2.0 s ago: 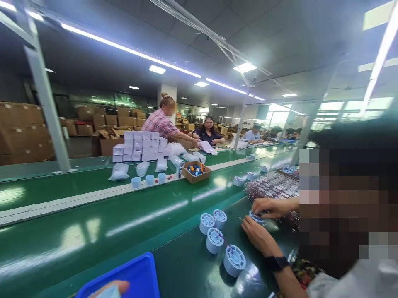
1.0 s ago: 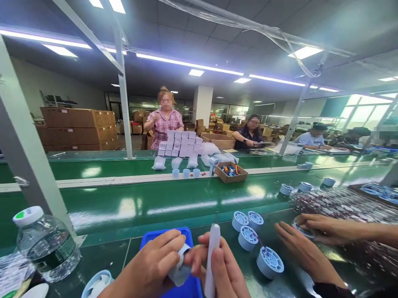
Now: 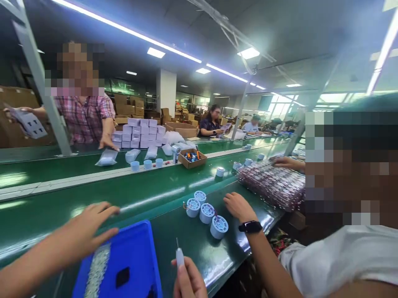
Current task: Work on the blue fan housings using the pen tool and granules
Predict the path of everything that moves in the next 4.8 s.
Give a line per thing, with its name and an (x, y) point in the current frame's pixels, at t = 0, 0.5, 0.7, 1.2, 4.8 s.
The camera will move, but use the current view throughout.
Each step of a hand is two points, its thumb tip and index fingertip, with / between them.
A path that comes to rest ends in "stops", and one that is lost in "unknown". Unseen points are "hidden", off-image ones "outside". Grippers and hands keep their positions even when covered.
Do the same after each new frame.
white pen tool: (180, 259) (142, 261) (122, 261) (115, 264) hidden
left hand: (114, 229)/(118, 218) outside outside outside unknown
right hand: (218, 202)/(230, 210) (161, 222)/(164, 223) (119, 257)/(122, 259) (111, 262)/(114, 264) (237, 202)/(234, 208)

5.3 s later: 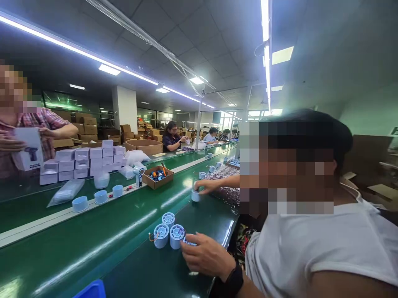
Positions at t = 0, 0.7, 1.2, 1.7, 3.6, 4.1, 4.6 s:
white pen tool: hidden hidden outside (162, 297) hidden hidden outside
blue fan housing: hidden (161, 275) (172, 263) stops
right hand: (204, 231)/(186, 243) (204, 224)/(214, 231) (202, 225)/(213, 225) (204, 223)/(212, 224) unknown

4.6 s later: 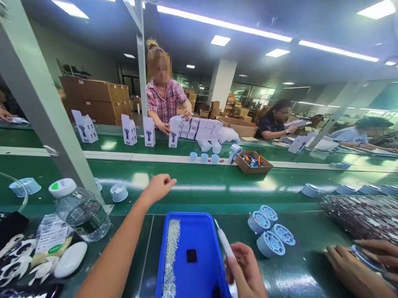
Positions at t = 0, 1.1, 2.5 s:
white pen tool: (225, 244) (201, 233) (208, 245)
blue fan housing: (119, 192) (138, 188) (188, 182)
left hand: (176, 181)/(169, 189) (144, 180)/(142, 176) (194, 170)/(193, 178)
right hand: (232, 252)/(231, 250) (196, 229)/(196, 232) (207, 247)/(204, 240)

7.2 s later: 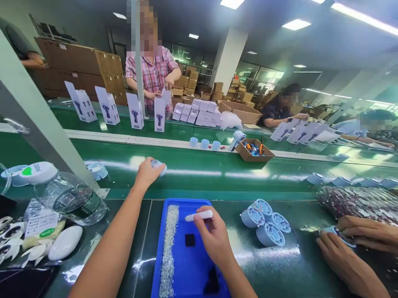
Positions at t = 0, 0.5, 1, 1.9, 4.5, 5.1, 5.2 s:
white pen tool: (199, 216) (194, 217) (236, 254) (211, 240) (266, 271) (232, 249) (226, 245)
blue fan housing: (158, 167) (163, 159) (170, 160) (183, 162) (235, 222) (245, 219) (241, 220)
left hand: (164, 165)/(156, 162) (170, 153)/(162, 155) (177, 154)/(168, 151) (186, 154)/(176, 154) (255, 243)/(236, 238) (248, 229)/(247, 201) (213, 190)/(209, 179)
right hand: (197, 216)/(196, 216) (191, 216)/(191, 218) (306, 245)/(295, 236) (202, 234)/(202, 237) (358, 213)/(359, 226) (369, 220)/(360, 231) (386, 221)/(364, 228)

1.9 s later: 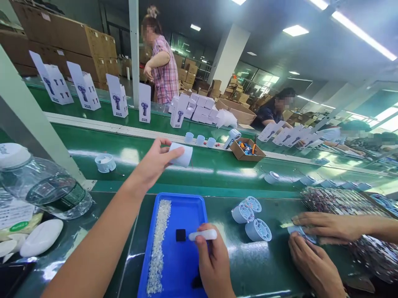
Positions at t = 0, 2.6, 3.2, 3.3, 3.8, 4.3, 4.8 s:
white pen tool: (203, 235) (254, 264) (223, 244) (218, 240) (192, 224) (185, 222) (215, 247)
blue fan housing: (180, 154) (227, 217) (235, 214) stops
blue fan housing: (105, 162) (105, 162) (105, 162) (105, 162) (167, 163) (167, 162) (161, 160)
left hand: (184, 146)/(173, 146) (250, 239)/(232, 234) (239, 225)/(240, 198) (208, 186)/(204, 175) (169, 155)/(163, 157) (175, 151)/(162, 148) (171, 139)/(170, 148)
right hand: (195, 230)/(194, 232) (342, 211)/(340, 224) (349, 218)/(339, 228) (361, 219)/(342, 225) (191, 224)/(188, 223) (185, 221)/(183, 219) (212, 243)/(210, 241)

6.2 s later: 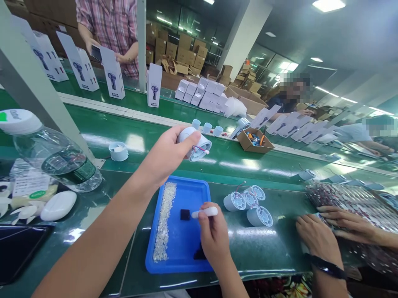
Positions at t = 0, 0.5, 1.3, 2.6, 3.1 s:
white pen tool: (205, 213) (252, 206) (250, 205) hidden hidden
blue fan housing: (196, 144) (222, 151) (249, 164) (277, 222) hidden
left hand: (203, 132)/(200, 136) (217, 144)/(206, 153) (228, 154)/(214, 161) (273, 239)/(248, 213) unknown
right hand: (202, 211)/(199, 211) (253, 208)/(257, 201) (247, 206)/(251, 203) (389, 233)/(351, 234) unknown

